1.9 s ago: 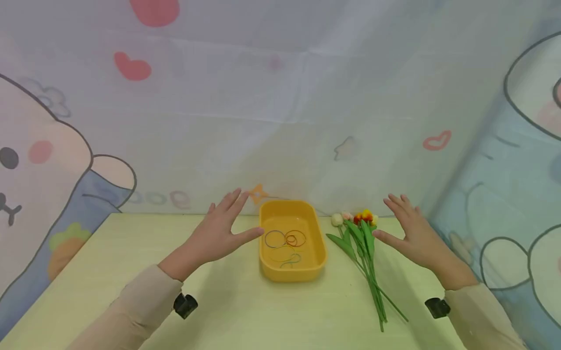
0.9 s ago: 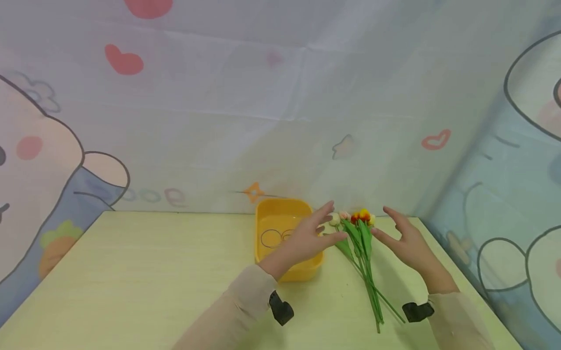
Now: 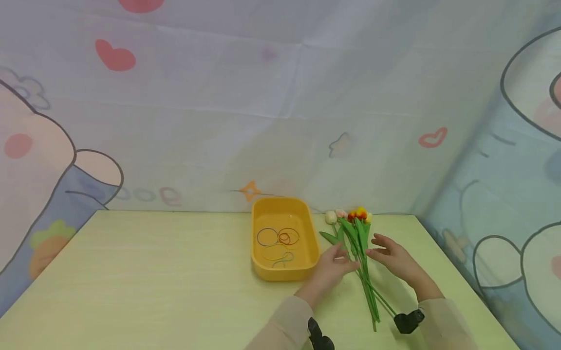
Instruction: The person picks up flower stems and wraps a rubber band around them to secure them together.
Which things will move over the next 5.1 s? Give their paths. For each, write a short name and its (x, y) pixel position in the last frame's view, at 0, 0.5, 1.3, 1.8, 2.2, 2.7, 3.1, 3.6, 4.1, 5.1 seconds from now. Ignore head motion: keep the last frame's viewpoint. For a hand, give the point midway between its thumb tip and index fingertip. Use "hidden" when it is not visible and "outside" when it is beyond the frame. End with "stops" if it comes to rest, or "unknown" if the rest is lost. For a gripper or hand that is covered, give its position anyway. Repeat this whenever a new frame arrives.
bunch of artificial tulips: (361, 259) (361, 259) (358, 259) (357, 258) (356, 257) (354, 258) (356, 254) (363, 246) stops
left hand: (345, 247) (347, 254) (355, 260) (355, 259) (359, 261) (355, 261) (352, 256) (355, 251) (359, 255) (348, 267)
right hand: (362, 238) (360, 251) (356, 258) (355, 259) (351, 259) (349, 259) (350, 255) (355, 247) (357, 243) (350, 249)

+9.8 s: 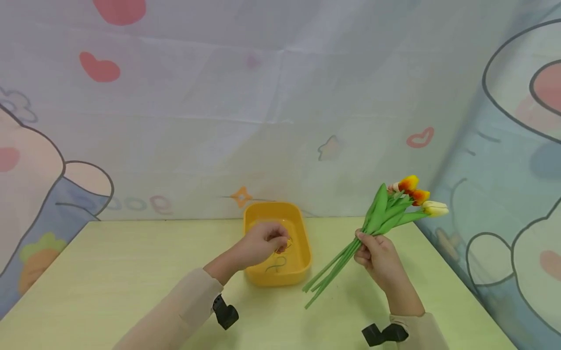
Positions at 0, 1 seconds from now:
yellow rubber band: (288, 246) (299, 288)
left hand: (285, 239) (300, 270)

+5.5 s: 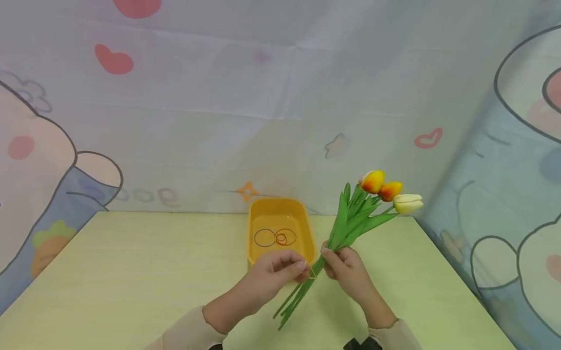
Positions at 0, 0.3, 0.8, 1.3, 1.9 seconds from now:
bunch of artificial tulips: (334, 244) (331, 251) (346, 245) (361, 239) (344, 243)
yellow rubber band: (312, 273) (310, 282) (323, 277) (325, 246) (313, 258)
left hand: (304, 263) (290, 264) (285, 268) (304, 275) (315, 273)
right hand: (318, 249) (320, 260) (335, 249) (340, 232) (321, 242)

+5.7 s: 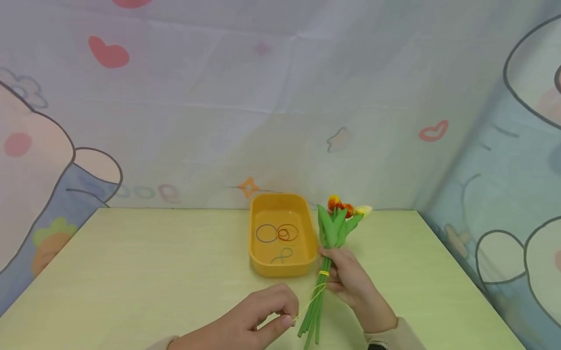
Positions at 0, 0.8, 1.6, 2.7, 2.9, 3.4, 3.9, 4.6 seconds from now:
bunch of artificial tulips: (330, 249) (332, 247) (329, 249) (314, 255) (316, 254) (333, 241) (365, 234) (368, 246)
yellow rubber band: (320, 285) (317, 280) (315, 279) (305, 290) (307, 289) (328, 275) (366, 273) (372, 276)
left hand: (289, 313) (284, 316) (286, 306) (292, 297) (293, 299) (294, 280) (283, 264) (281, 260)
right hand: (316, 249) (319, 248) (318, 246) (301, 256) (303, 256) (320, 244) (350, 241) (356, 249)

